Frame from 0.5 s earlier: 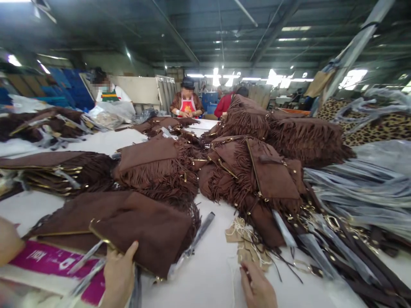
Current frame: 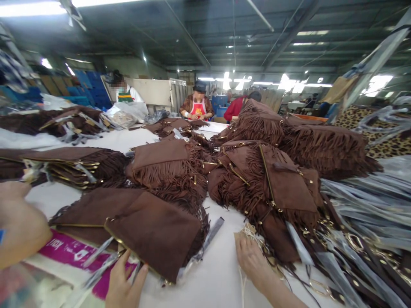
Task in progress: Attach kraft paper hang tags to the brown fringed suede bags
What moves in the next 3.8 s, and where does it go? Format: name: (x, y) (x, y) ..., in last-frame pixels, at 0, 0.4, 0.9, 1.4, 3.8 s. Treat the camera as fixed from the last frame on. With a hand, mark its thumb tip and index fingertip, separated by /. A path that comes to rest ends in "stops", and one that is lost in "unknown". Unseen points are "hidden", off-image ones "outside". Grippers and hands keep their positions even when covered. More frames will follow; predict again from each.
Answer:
kraft paper hang tag: hidden (246, 232) (248, 230) (239, 240) hidden
right hand: (248, 251)/(237, 240) (247, 248)/(235, 236) (248, 227)/(250, 229) (239, 235)/(241, 236) (194, 280)/(190, 281)

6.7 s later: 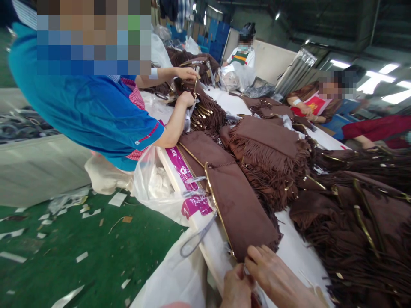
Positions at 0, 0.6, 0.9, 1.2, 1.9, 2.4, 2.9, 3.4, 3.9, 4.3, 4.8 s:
kraft paper hang tag: hidden hidden hidden hidden hidden (254, 271) (256, 279) (258, 287) (251, 291) (251, 293) hidden
left hand: (256, 272)/(257, 274) (253, 277)/(249, 269) (257, 279)/(250, 272) (255, 279)/(252, 270) (256, 282)/(253, 273) (252, 283)/(252, 276) (241, 275)/(248, 285) (240, 274)/(246, 284) (241, 276)/(247, 288) (239, 273)/(249, 286) (245, 276)/(246, 297)
right hand: (257, 268)/(249, 273) (259, 263)/(251, 271) (258, 262)/(253, 270) (258, 262)/(253, 272) (259, 259)/(249, 270) (258, 256)/(251, 264) (267, 276)/(265, 277) (268, 280)/(261, 278) (254, 278)/(248, 280) (254, 275)/(247, 278) (251, 272)/(245, 265)

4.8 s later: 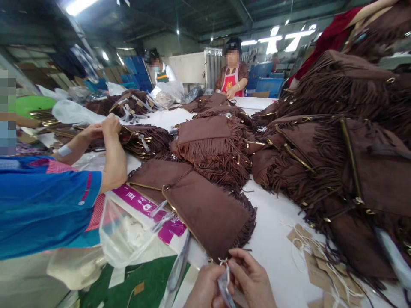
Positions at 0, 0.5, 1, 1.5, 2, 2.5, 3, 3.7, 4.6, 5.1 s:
kraft paper hang tag: hidden hidden hidden (239, 268) (238, 269) (241, 268) (242, 269) (240, 268) (239, 268) (237, 286)
left hand: (227, 268)/(233, 288) (229, 271)/(228, 277) (226, 269)/(224, 279) (219, 260)/(224, 253) (225, 254)/(231, 262) (226, 252)/(231, 262) (225, 252)/(229, 259) (225, 245)/(222, 254) (226, 256)/(220, 260) (226, 251)/(221, 258)
right hand: (228, 261)/(227, 256) (225, 262)/(220, 266) (224, 251)/(225, 260) (233, 240)/(235, 248) (231, 239)/(234, 247) (232, 236)/(235, 244) (231, 237)/(233, 244) (298, 273)/(287, 252) (248, 269)/(238, 262) unknown

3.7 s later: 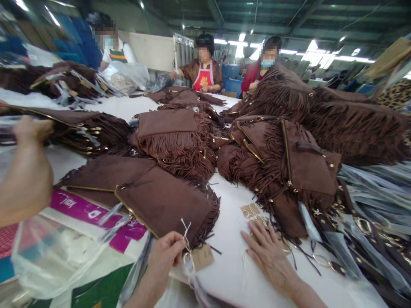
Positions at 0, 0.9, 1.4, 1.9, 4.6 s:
brown fringed suede bag: (167, 203) (172, 208) (171, 209) (171, 209) (162, 215)
kraft paper hang tag: (202, 258) (201, 258) (198, 276) (188, 272) hidden
left hand: (188, 240)/(185, 249) (188, 250)/(182, 255) (187, 245)/(184, 253) (163, 256)/(168, 249) (150, 218)/(147, 216)
right hand: (251, 248)/(243, 233) (210, 257)/(201, 252) unknown

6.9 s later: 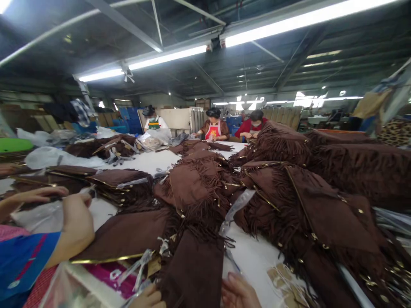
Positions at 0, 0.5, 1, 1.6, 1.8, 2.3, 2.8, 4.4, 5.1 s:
brown fringed suede bag: (191, 274) (186, 272) (181, 275) (183, 272) (185, 262) (198, 239) (189, 248) (187, 250) (187, 250)
kraft paper hang tag: hidden hidden hidden hidden hidden (275, 273) (279, 276) hidden outside
right hand: (227, 268)/(227, 274) (212, 293)/(210, 290) outside (246, 282)/(231, 269) (249, 291)/(234, 267) (286, 278)/(275, 272) (282, 264)/(280, 270) (258, 287)/(254, 290) (244, 306)/outside

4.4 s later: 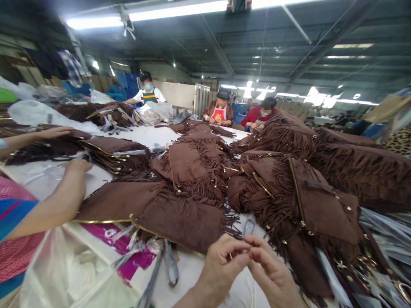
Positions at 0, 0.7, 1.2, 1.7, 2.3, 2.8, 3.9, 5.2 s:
kraft paper hang tag: hidden outside (241, 307) outside outside hidden hidden hidden
left hand: (248, 256)/(252, 252) (224, 257)/(226, 261) (211, 264)/(210, 264) (218, 257)/(214, 257) (216, 257)/(210, 259) (217, 257)/(214, 256) (213, 257)/(210, 256) (219, 266)/(221, 261)
right hand: (248, 260)/(244, 261) (232, 273)/(230, 282) (238, 278)/(237, 283) (243, 276)/(242, 280) (239, 271)/(238, 276) (233, 255)/(231, 260) (222, 250)/(221, 259) (223, 257)/(219, 261)

